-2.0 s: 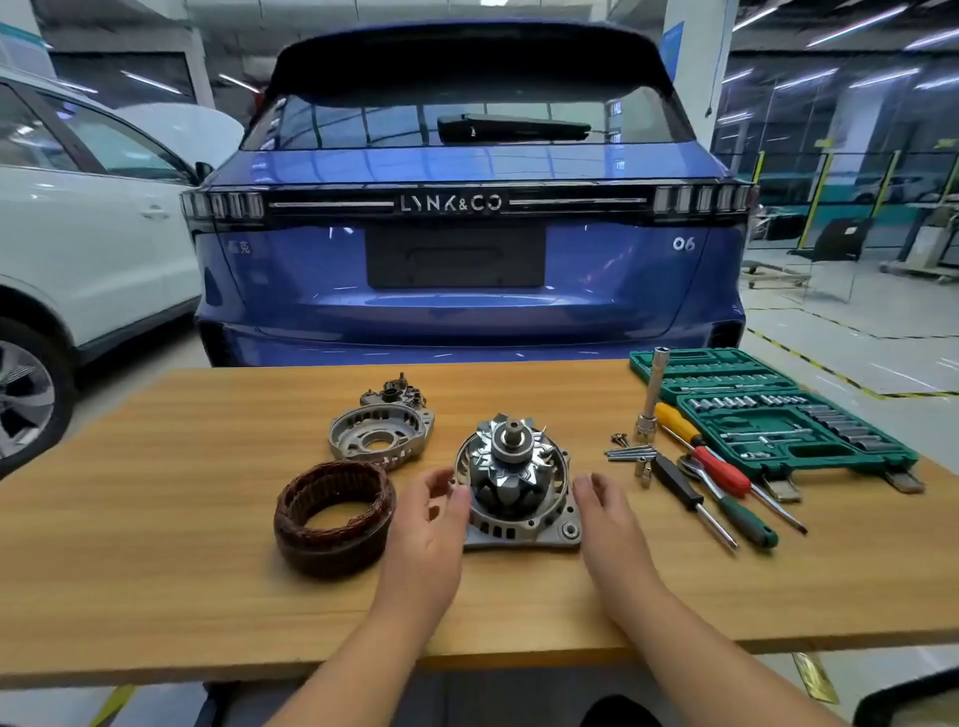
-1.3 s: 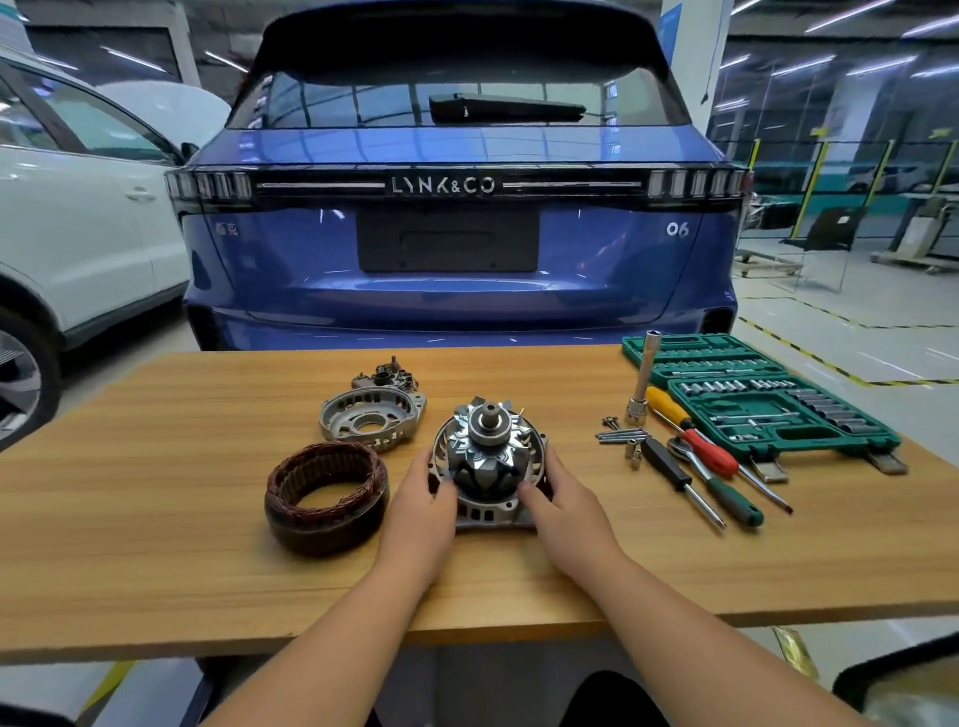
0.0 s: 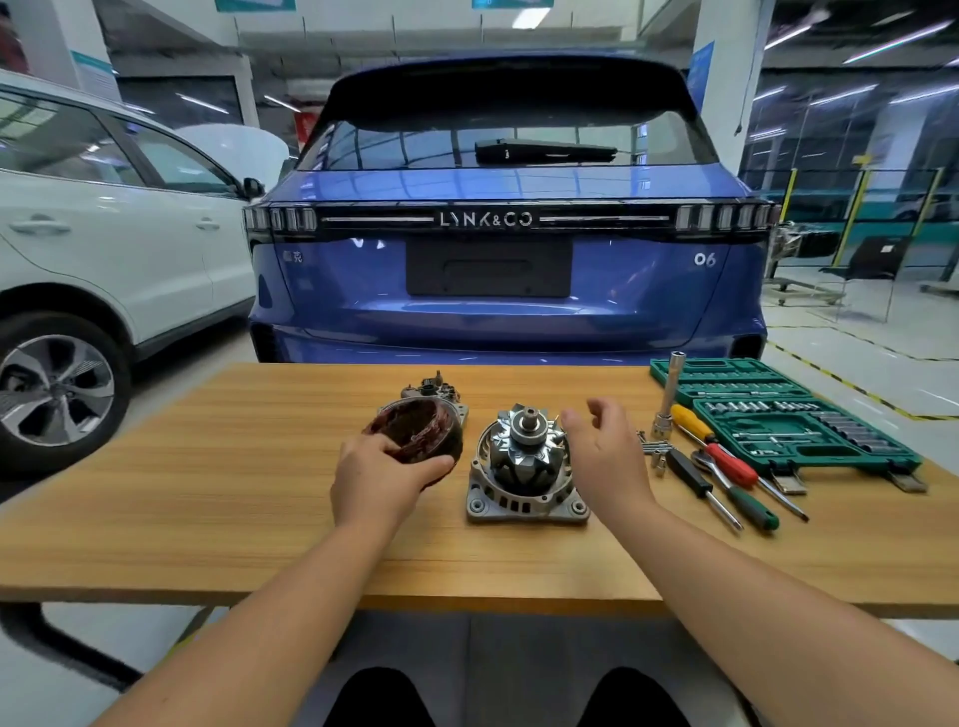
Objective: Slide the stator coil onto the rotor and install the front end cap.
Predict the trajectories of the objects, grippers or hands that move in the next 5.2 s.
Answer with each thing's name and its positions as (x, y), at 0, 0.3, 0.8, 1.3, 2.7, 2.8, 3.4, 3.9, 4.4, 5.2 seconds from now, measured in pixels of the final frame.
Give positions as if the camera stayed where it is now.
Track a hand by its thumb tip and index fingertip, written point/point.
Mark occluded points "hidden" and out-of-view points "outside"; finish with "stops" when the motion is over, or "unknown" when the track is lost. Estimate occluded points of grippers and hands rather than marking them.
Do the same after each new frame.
copper-wound stator coil ring: (415, 435) (512, 383) (530, 399) (526, 422) (535, 432) (535, 430) (537, 427) (528, 426) stops
left hand: (451, 457)/(407, 454) (542, 450)/(497, 418) (483, 344)/(523, 361) (484, 360)/(524, 379) (503, 375)/(507, 383) (498, 375)/(512, 384) (505, 384)/(501, 384) (493, 372)/(508, 385) (489, 379)/(503, 388) (481, 387)/(502, 384)
right hand: (566, 405)/(584, 394) (543, 317)/(521, 332) (574, 366)/(553, 355) (568, 375)/(545, 382) (573, 396)/(552, 386) (572, 395)/(551, 386) (572, 391)/(549, 385) (565, 387)/(543, 380) stops

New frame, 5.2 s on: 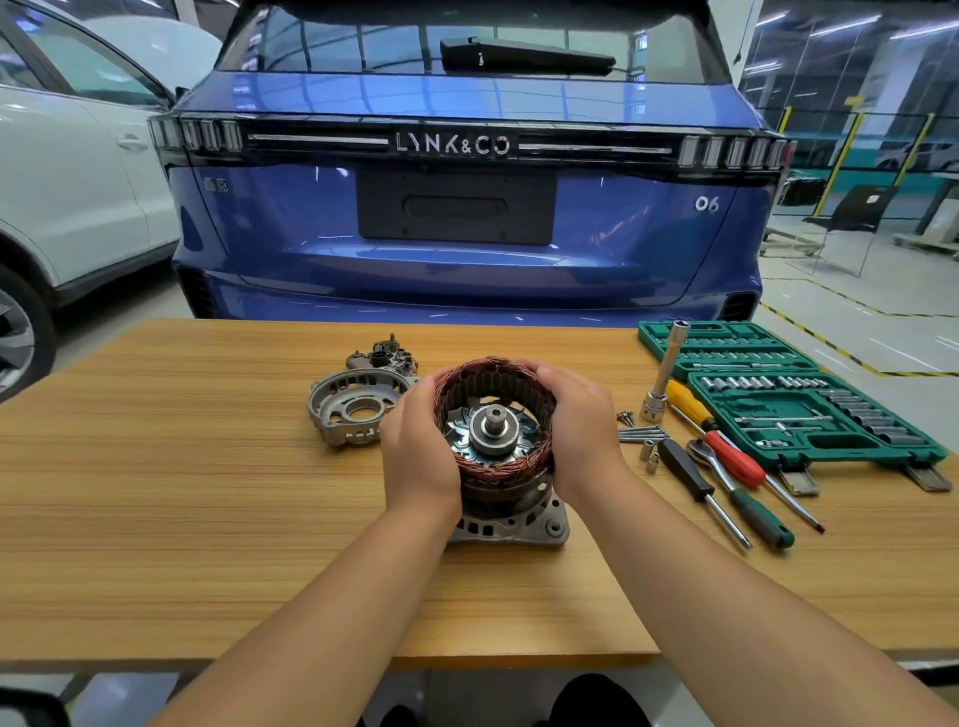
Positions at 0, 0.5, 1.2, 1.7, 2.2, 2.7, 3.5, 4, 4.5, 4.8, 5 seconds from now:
copper-wound stator coil ring: (494, 430) (504, 426) (495, 438) (496, 442) (500, 440) (504, 445) (482, 486) stops
silver front end cap: (360, 406) (360, 406) (360, 406) (360, 406) (360, 406) (360, 406) (366, 398) (363, 407) (376, 366) (465, 358) (463, 357)
left hand: (429, 376)/(461, 370) (441, 378)/(467, 362) (437, 402)/(459, 382) (436, 399)/(456, 379) (416, 378)/(457, 379) (415, 381)/(462, 385) (398, 427)/(384, 391) (372, 436)/(364, 432) (364, 357)/(360, 349) (443, 330)/(445, 298) (468, 321)/(464, 260)
right hand: (539, 375)/(513, 365) (544, 380)/(518, 363) (536, 395)/(515, 381) (538, 390)/(514, 379) (576, 379)/(527, 383) (571, 388)/(518, 395) (583, 418)/(544, 429) (568, 425)/(536, 440) (539, 411)/(575, 395) (444, 397)/(506, 269) (446, 384)/(481, 326)

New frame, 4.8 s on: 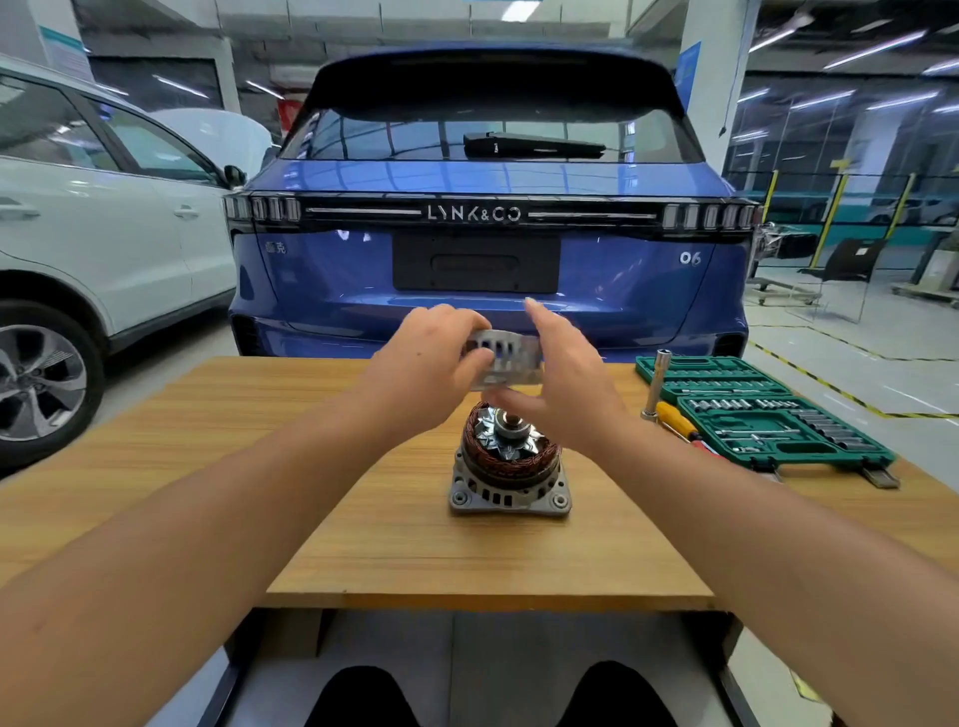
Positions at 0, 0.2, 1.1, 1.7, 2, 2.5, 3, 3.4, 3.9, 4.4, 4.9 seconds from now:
silver front end cap: (501, 358) (502, 352) (519, 422) (516, 428) stops
left hand: (487, 340)/(486, 321) (506, 329)/(501, 295) (486, 408)/(474, 396) (483, 414)/(471, 403) (485, 395)/(468, 408) (492, 392)/(485, 383) (493, 397)/(483, 386) (493, 398)/(483, 387) (491, 401)/(484, 399) (503, 379)/(502, 432) (501, 378)/(497, 427)
right hand: (484, 389)/(525, 304) (488, 375)/(510, 338) (531, 395)/(540, 373) (528, 403)/(534, 381) (527, 404)/(534, 382) (529, 401)/(532, 382) (529, 399)/(530, 383) (530, 401)/(530, 386) (530, 391)/(531, 388) (523, 390)/(517, 425) (524, 388)/(522, 424)

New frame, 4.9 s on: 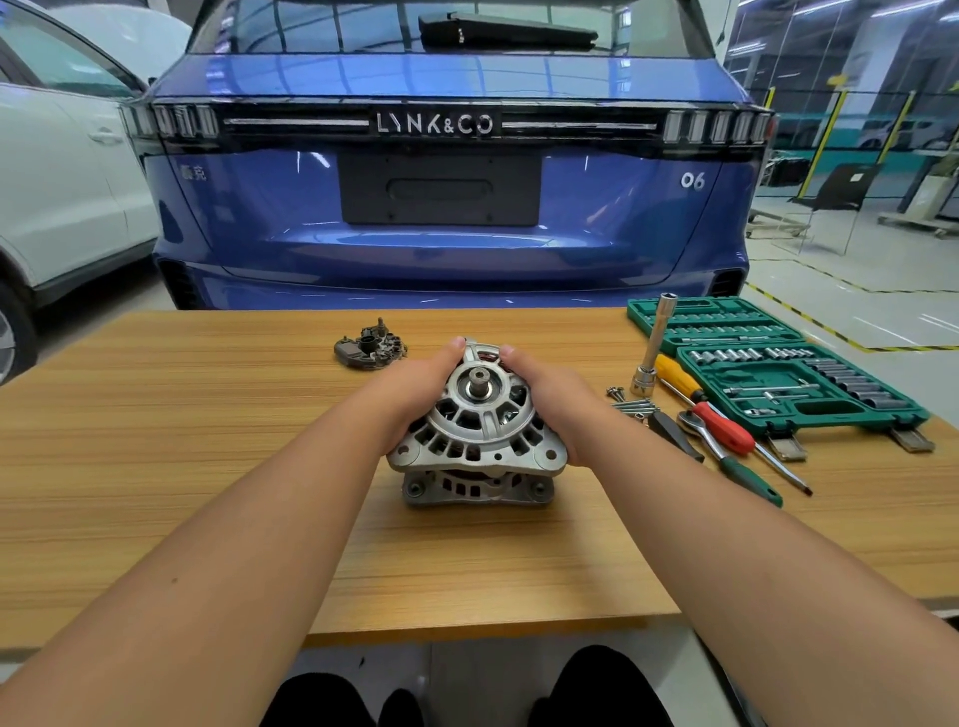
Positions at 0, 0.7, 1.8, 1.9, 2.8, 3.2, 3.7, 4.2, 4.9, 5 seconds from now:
left hand: (465, 337)/(462, 398) (452, 351)/(449, 417) (469, 333)/(471, 396) (467, 334)/(474, 390) (448, 346)/(413, 383) (450, 348)/(463, 423) (448, 341)/(458, 418) (452, 342)/(458, 417) (439, 343)/(429, 401) (440, 356)/(438, 401)
right hand: (494, 350)/(494, 393) (503, 347)/(504, 402) (461, 326)/(479, 387) (456, 326)/(477, 383) (505, 363)/(497, 402) (489, 344)/(487, 401) (489, 341)/(489, 396) (494, 338)/(498, 394) (499, 340)/(498, 396) (497, 347)/(499, 394)

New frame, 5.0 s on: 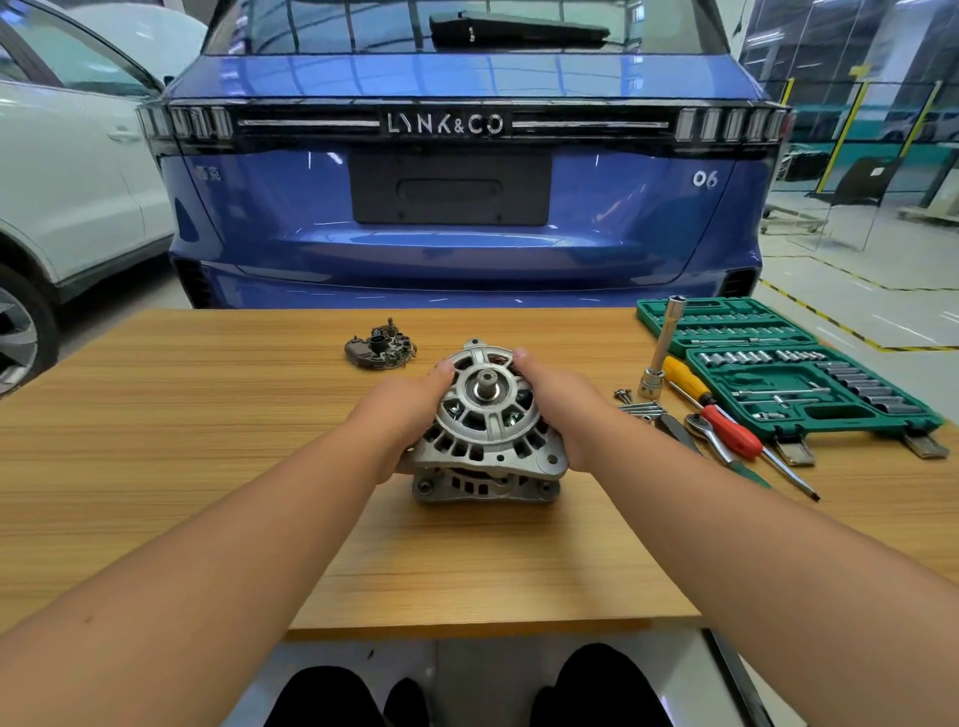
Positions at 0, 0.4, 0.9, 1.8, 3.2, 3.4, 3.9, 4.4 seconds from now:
silver front end cap: (485, 408) (488, 408) (490, 418) (483, 412) (486, 404) (486, 404) (486, 409) (491, 451)
left hand: (448, 359)/(447, 402) (467, 340)/(461, 402) (479, 320)/(453, 364) (466, 340)/(431, 392) (470, 347)/(476, 418) (467, 347)/(476, 415) (468, 350)/(478, 410) (461, 386)/(462, 413)
right hand: (505, 350)/(507, 396) (498, 355)/(504, 391) (488, 324)/(493, 356) (516, 337)/(540, 371) (499, 330)/(503, 386) (497, 332)/(502, 385) (493, 340)/(501, 392) (511, 377)/(538, 387)

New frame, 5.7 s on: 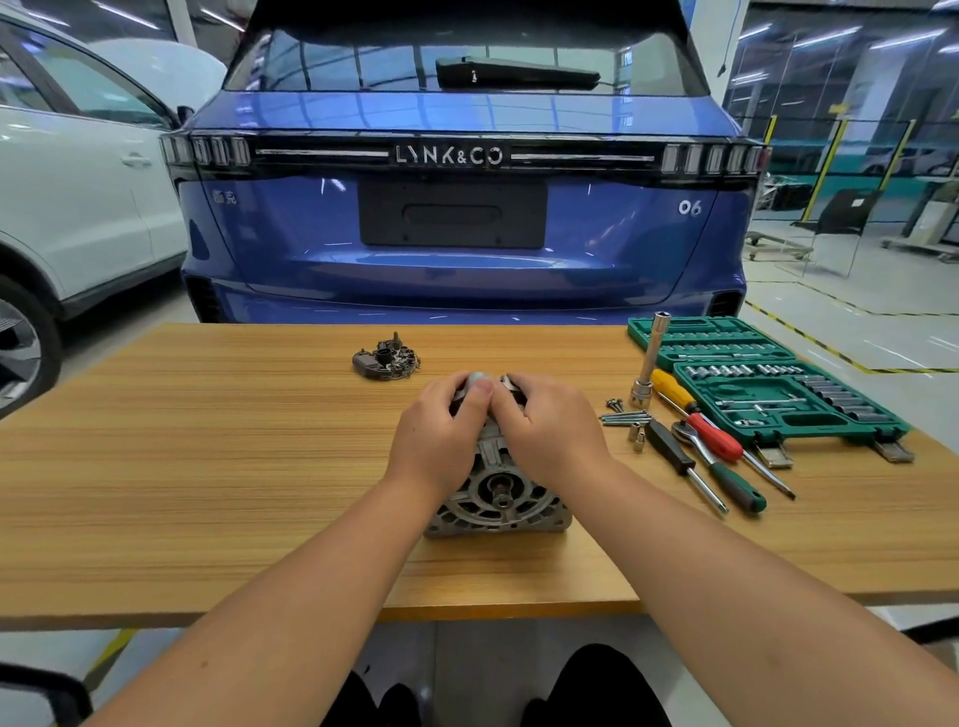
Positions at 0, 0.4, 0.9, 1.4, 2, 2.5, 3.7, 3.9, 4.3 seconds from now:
copper-wound stator coil ring: hidden hidden (467, 423) (516, 404) (482, 401) (478, 409) (486, 495) stops
rotor in silver rear housing: hidden hidden (442, 398) (473, 422) (488, 471) (490, 478) (485, 435) stops
silver front end cap: (499, 480) (496, 468) (501, 434) (536, 385) (485, 384) (478, 390) (483, 509) stops
left hand: (483, 376)/(495, 382) (475, 364)/(491, 373) (425, 390)/(430, 383) (493, 426)/(502, 434) (465, 447)/(432, 377) (467, 476)/(433, 401) (441, 378)/(464, 421) (440, 378)/(468, 423) (429, 395)/(453, 425)
right hand: (489, 378)/(499, 412) (502, 379)/(495, 403) (530, 341)/(554, 333) (457, 432)/(527, 397) (494, 471)/(493, 397) (505, 470)/(522, 393) (501, 380)/(497, 421) (500, 382)/(496, 428) (513, 395)/(504, 430)

